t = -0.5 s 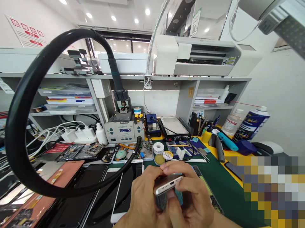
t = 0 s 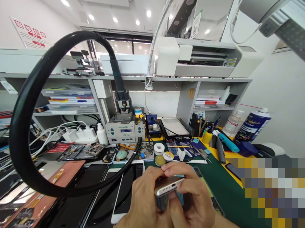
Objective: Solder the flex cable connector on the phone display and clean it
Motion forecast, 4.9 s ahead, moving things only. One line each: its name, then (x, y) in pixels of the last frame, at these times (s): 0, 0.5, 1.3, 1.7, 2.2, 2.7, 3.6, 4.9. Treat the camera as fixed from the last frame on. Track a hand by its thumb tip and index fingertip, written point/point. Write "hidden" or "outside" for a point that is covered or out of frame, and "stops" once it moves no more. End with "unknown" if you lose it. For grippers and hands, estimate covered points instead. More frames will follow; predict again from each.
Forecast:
rose gold smartphone: (167, 189) (168, 189) (167, 189) (167, 190) (168, 189) (168, 189) (167, 189) (163, 175)
left hand: (167, 189)/(168, 175) (168, 190)/(169, 176) (167, 189)/(169, 178) (167, 190)/(170, 177) (167, 191)/(169, 178) (167, 189)/(169, 177) (169, 191)/(170, 178) (171, 185)/(175, 172)
right hand: (178, 190)/(178, 194) (178, 188)/(179, 194) (177, 190)/(177, 193) (177, 189)/(177, 193) (177, 189)/(178, 194) (177, 188)/(177, 192) (177, 189)/(179, 193) (174, 175)/(174, 173)

